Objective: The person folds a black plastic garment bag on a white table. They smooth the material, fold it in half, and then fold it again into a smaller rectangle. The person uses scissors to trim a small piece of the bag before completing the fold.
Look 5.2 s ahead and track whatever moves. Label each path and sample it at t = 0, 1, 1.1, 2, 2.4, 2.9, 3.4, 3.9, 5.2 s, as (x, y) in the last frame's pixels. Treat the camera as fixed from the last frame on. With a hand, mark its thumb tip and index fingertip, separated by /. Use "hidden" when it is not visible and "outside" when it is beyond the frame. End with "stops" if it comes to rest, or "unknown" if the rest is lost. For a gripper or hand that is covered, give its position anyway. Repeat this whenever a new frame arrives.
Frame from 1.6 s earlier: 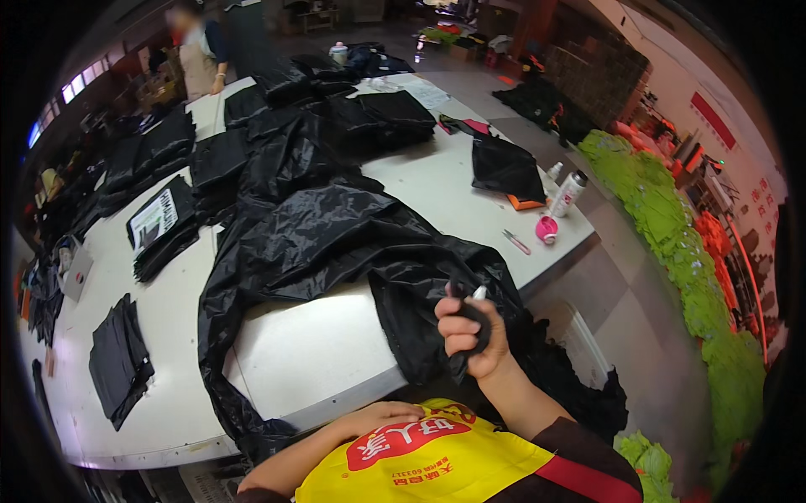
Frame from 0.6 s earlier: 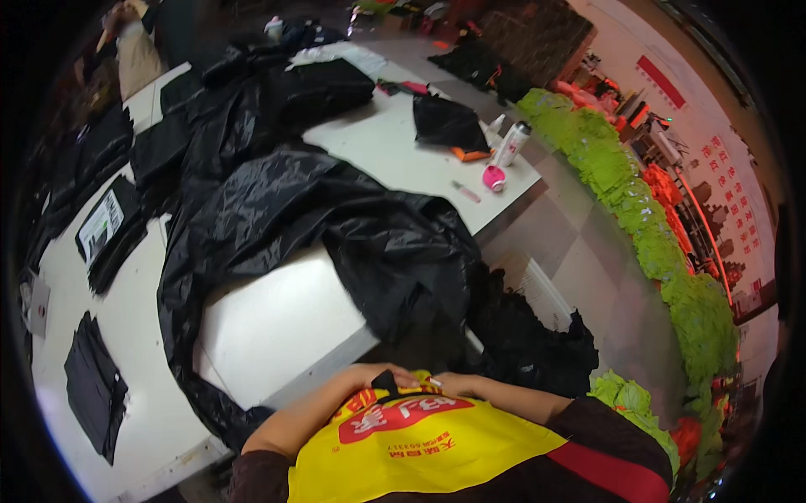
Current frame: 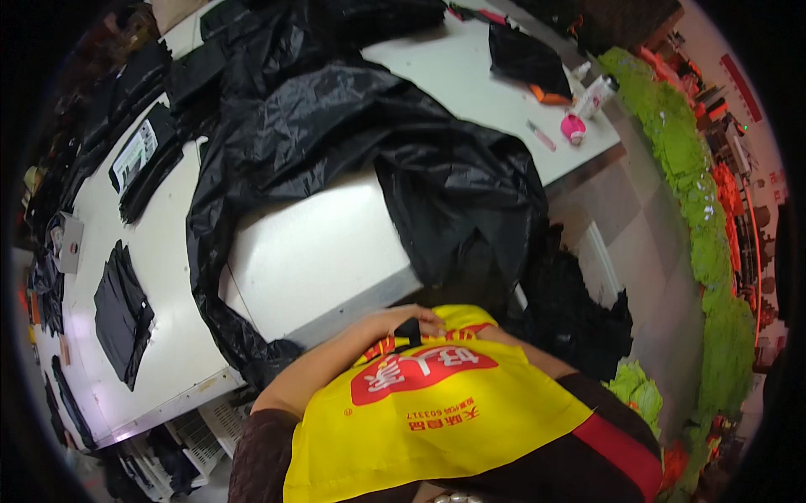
black fabric strip: hidden hidden (489, 330) (531, 297) (559, 287) (566, 298) (493, 331) hidden hidden
crumpled white tissue: hidden hidden hidden (485, 279) (452, 279) hidden hidden hidden hidden
left hand: (443, 333)/(444, 329) (468, 314)/(458, 319) (461, 309)/(452, 311) (488, 282)/(500, 269) (449, 282)/(458, 274) (322, 391)/(315, 386) (330, 376)/(324, 364) (335, 384)/(334, 380) (364, 291)/(364, 284)
right hand: (449, 323)/(445, 313) (463, 342)/(452, 337) (472, 349)/(462, 340) (528, 280)/(507, 269) (568, 261)/(541, 240) (581, 253)/(564, 240) (493, 352)/(485, 343) (464, 323)/(462, 308) (500, 320)/(495, 318)

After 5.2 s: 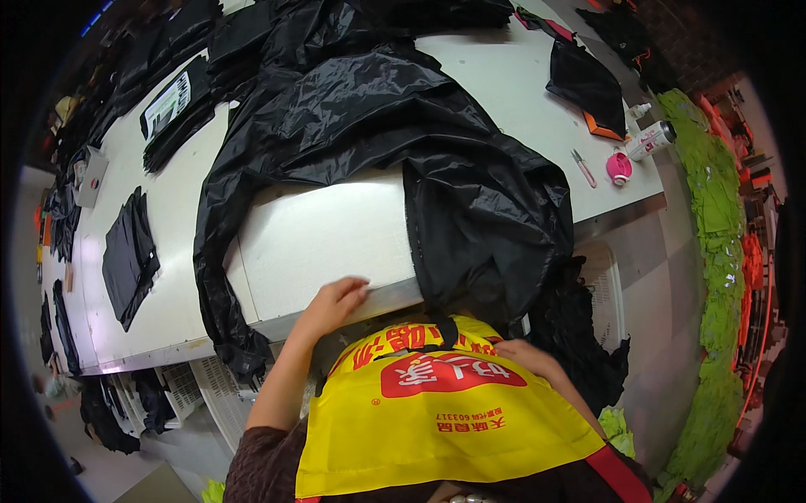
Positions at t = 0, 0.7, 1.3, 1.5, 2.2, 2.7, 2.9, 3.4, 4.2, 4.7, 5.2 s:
black hooded plastic garment: (384, 132) (389, 212) (326, 220) (335, 218) (342, 210) (353, 220) (354, 221) (356, 216) (337, 183) (356, 210) (381, 222)
left hand: (364, 293)/(367, 284) (288, 165)/(305, 167) (210, 332)/(237, 329) (259, 306)/(261, 303) (219, 304)/(227, 300) (290, 333)/(272, 306) (339, 356)/(309, 311) (282, 241)/(276, 236) (374, 172)/(360, 142) (371, 282)/(375, 270) (346, 267)/(340, 220)
right hand: (495, 350)/(491, 345) (511, 244)/(541, 198) (550, 255)/(556, 226) (516, 226)/(537, 195) (486, 195)/(478, 199) (504, 203)/(533, 167) (513, 225)/(539, 185) (530, 219)/(535, 189) (416, 165)/(397, 164) (418, 219)/(402, 205) (384, 278)/(380, 270)

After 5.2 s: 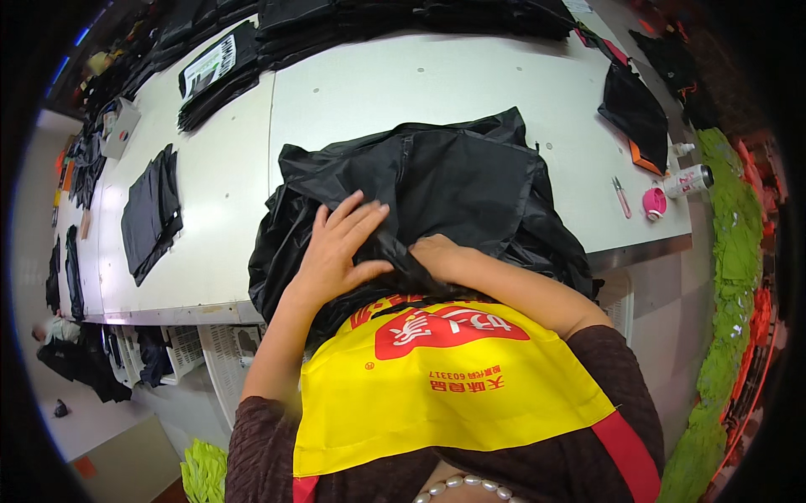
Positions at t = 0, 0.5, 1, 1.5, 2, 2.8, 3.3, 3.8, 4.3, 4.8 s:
black hooded plastic garment: (422, 220) (430, 212) (430, 205) (432, 202) (449, 198) (445, 195) (401, 209) (375, 207) stops
pink thread snips: (621, 197) (621, 197) (621, 197) (621, 197) (616, 190) (548, 105) (552, 138) (439, 110) (339, 106) (368, 74)
left hand: (381, 259)/(383, 213) (314, 260)/(288, 262) (421, 279)/(428, 260) (428, 253)/(433, 245) (461, 173)/(460, 160) (495, 134)/(487, 128) (307, 150)/(283, 165) (311, 149)/(312, 147) (341, 148)/(336, 136) (353, 131)/(351, 127)
right hand: (413, 274)/(409, 264) (416, 237)/(421, 244) (500, 206)/(508, 204) (492, 187)/(510, 192) (613, 194)/(620, 197) (525, 116)/(526, 106) (540, 140)/(544, 144) (432, 130)/(434, 131) (340, 131)/(346, 132) (372, 87)/(369, 102)

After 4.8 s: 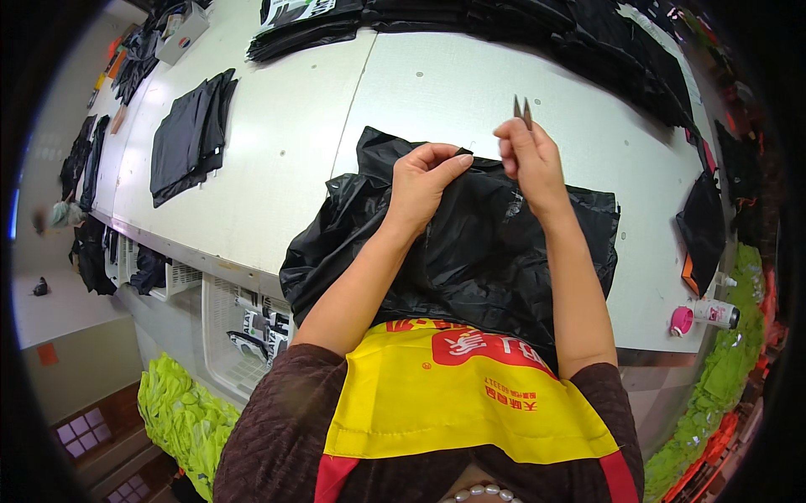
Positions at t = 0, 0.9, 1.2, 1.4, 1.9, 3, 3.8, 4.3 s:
black hooded plastic garment: (453, 245) (461, 247) (470, 249) (477, 252) (479, 258) (464, 230) (451, 216) (449, 216)
pink thread snips: (523, 117) (524, 159) (628, 210) (638, 212) (652, 251) (650, 225) (646, 266) (641, 255)
left hand: (468, 160)/(464, 152) (474, 187)/(473, 178) (368, 208)/(357, 203) (361, 145)/(328, 136) (336, 169)/(325, 170) (376, 202)/(367, 167) (415, 150)/(411, 140) (457, 127)/(450, 124)
right hand: (511, 123)/(496, 135) (529, 164)/(519, 185) (620, 208)/(619, 207) (625, 206)/(624, 216) (630, 247)/(633, 242) (645, 230)/(649, 230) (493, 264)/(478, 239) (637, 253)/(648, 257)

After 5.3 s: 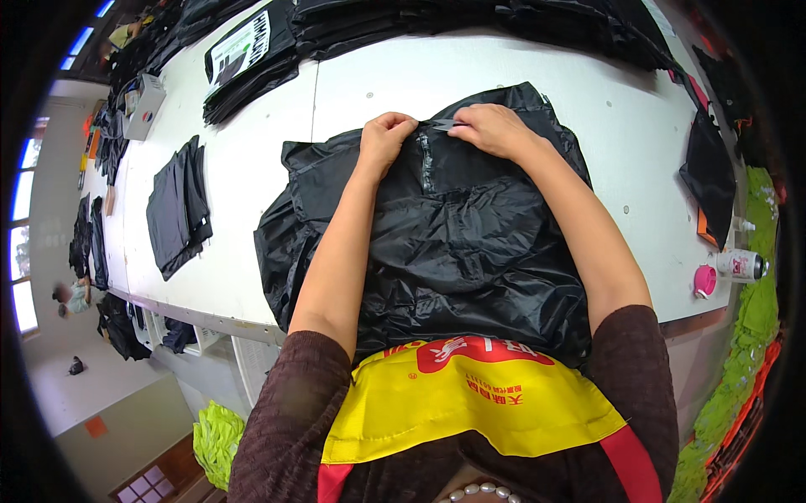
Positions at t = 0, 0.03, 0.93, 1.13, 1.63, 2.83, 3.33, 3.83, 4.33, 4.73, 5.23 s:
black hooded plastic garment: (435, 226) (434, 226) (450, 232) (450, 232) (429, 237) (416, 248) (406, 267) (407, 263) (404, 259) (408, 259) (405, 252)
pink thread snips: (446, 124) (442, 125) (646, 209) (649, 227) stops
left hand: (414, 123)/(414, 124) (414, 123)/(414, 124) (228, 203)/(239, 197) (487, 211)/(499, 197) (495, 257)/(490, 228) (436, 236)/(427, 203) (451, 231)/(433, 198) (405, 208)/(397, 199) (434, 216)/(428, 207) (437, 219)/(430, 205) (438, 204)/(427, 189)
right hand: (453, 131)/(464, 125) (447, 131)/(459, 125) (643, 212)/(654, 210) (571, 187)/(577, 187) (482, 213)/(456, 186) (432, 188)/(429, 155) (496, 266)/(484, 236) (452, 200)/(450, 162) (457, 227)/(438, 196) (452, 206)/(451, 197) (447, 194)/(446, 186)

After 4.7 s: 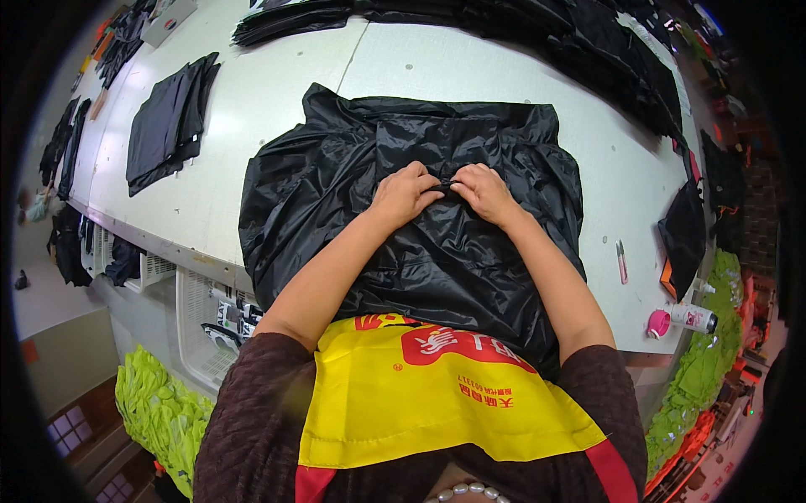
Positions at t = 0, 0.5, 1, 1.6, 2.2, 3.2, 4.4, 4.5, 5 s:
black hooded plastic garment: (416, 220) (416, 212) (416, 205) (418, 197) (411, 187) (401, 180) (422, 173) (422, 176) (411, 173)
left hand: (439, 197)/(436, 182) (447, 183)/(442, 165) (446, 166)/(441, 150) (446, 159)/(444, 145) (444, 140)/(447, 127) (445, 120)/(445, 108) (493, 115)/(481, 117) (495, 128)/(488, 126) (426, 116)/(414, 96)
right hand: (455, 190)/(456, 182) (453, 178)/(453, 171) (455, 173)/(454, 159) (456, 153)/(457, 144) (460, 130)/(465, 129) (465, 104)/(463, 98) (493, 100)/(497, 100) (486, 99)/(490, 100) (464, 101)/(464, 89)

